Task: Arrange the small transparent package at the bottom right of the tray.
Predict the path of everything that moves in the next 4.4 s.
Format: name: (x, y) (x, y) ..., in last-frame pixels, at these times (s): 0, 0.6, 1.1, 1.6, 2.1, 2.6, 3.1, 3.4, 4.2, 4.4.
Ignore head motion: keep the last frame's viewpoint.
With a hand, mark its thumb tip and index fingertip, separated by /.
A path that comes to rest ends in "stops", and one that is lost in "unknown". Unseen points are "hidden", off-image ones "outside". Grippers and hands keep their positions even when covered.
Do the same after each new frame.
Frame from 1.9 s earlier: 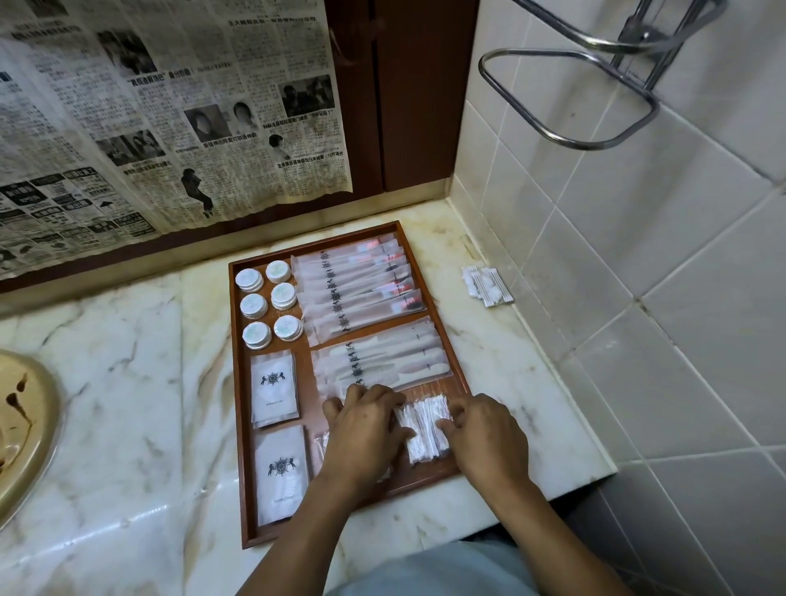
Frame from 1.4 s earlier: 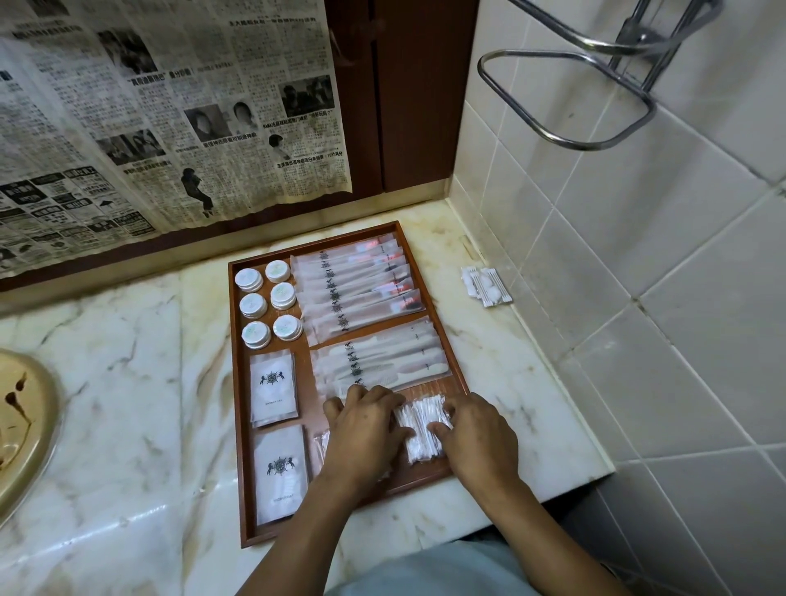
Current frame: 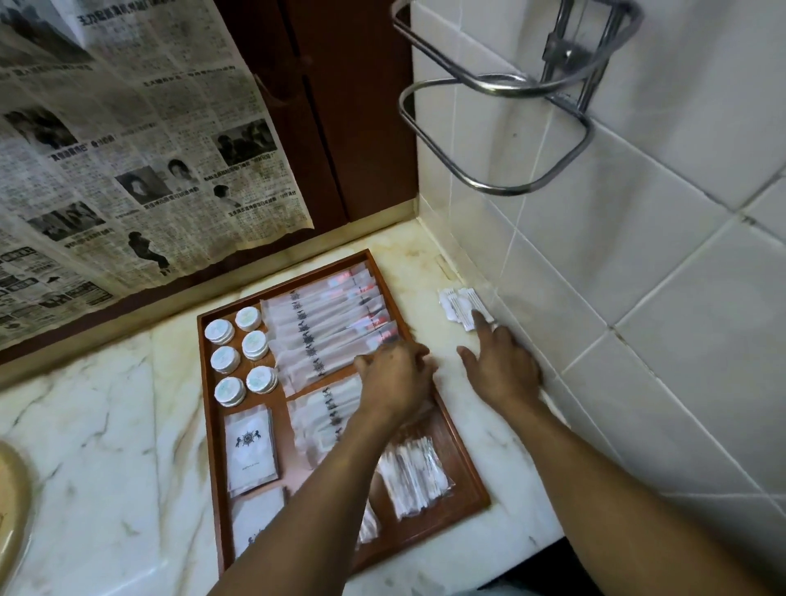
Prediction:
clear cotton swab packet: (454, 307) (454, 307) (459, 320) (450, 331) (444, 335) (397, 400) (396, 473) stops
clear packet with red stick: (472, 310) (472, 310) (472, 310) (483, 322) (488, 329) (457, 409) (427, 468) stops
left hand: (430, 355)/(428, 351) (448, 303)/(444, 286) (450, 306)/(446, 285) (439, 312)/(439, 301) (426, 296)/(428, 295) (381, 381)/(383, 396) (383, 446)/(386, 450) (382, 445)/(381, 453) (376, 445)/(376, 437) (378, 446)/(380, 435)
right hand: (462, 348)/(478, 313) (466, 342)/(488, 317) (490, 333)/(493, 343) (481, 336)/(489, 333) (493, 343)/(493, 346) (474, 414)/(467, 420) (443, 467)/(440, 470) (443, 472)/(439, 481) (435, 464)/(442, 470) (436, 465)/(442, 470)

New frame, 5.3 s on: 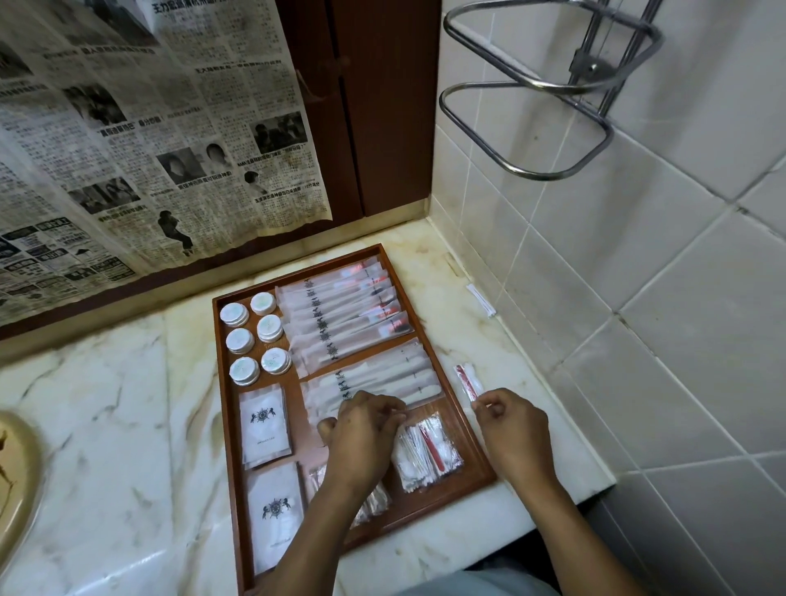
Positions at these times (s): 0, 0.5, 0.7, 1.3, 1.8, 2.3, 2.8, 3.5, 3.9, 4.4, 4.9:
clear packet with red stick: (468, 382) (475, 376) (481, 372) (488, 367) (490, 366) (489, 371) (455, 423) (428, 443) stops
narrow white swab packet: (480, 300) (480, 300) (480, 300) (486, 311) (478, 317) (416, 353) (381, 427) (377, 446) (383, 445) (399, 440) (402, 451)
left hand: (398, 409)/(401, 404) (432, 345)/(437, 344) (445, 330)/(454, 323) (462, 307)/(484, 299) (457, 313)/(460, 310) (412, 359)/(414, 363) (376, 419)/(376, 420) (368, 431)/(374, 455) (374, 433)/(379, 458) (390, 437)/(399, 444) (386, 462)/(384, 466)
right hand: (480, 407)/(476, 407) (472, 383)/(488, 379) (484, 379)/(494, 377) (495, 374)/(503, 369) (505, 372)/(504, 374) (500, 380)/(499, 379) (471, 424)/(467, 427) (430, 446)/(433, 452) (427, 445)/(432, 450) (412, 450)/(410, 455) (418, 451)/(417, 460)

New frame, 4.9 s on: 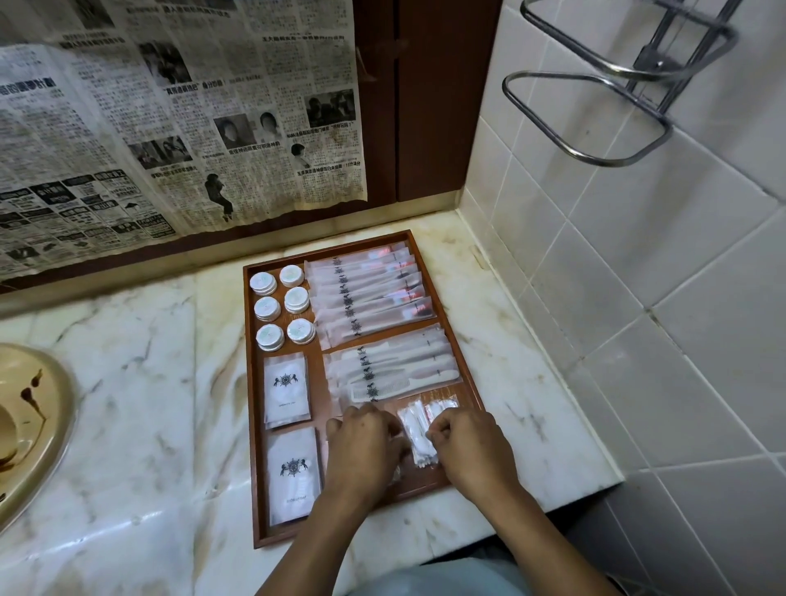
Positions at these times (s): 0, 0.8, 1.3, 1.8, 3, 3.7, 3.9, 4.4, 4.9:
wooden amenity tray: (357, 366) (357, 366) (357, 366) (359, 365) (396, 344) (405, 339) (413, 337) (426, 328) (425, 327)
narrow white swab packet: (421, 425) (420, 422) (481, 402) stops
left hand: (403, 435)/(401, 439) (403, 429)/(400, 432) (337, 408)/(343, 402) (254, 460)/(254, 451) (303, 450)/(306, 429) (314, 457)/(330, 432) (325, 452)/(341, 428) (341, 435)/(353, 412) (343, 431)/(350, 410)
right hand: (435, 427)/(434, 436) (439, 426)/(432, 424) (488, 400)/(483, 395) (489, 427)/(486, 419) (532, 399)/(525, 389) (558, 416)/(549, 404) (569, 418)/(557, 403) (574, 419)/(571, 396) (576, 425)/(571, 395)

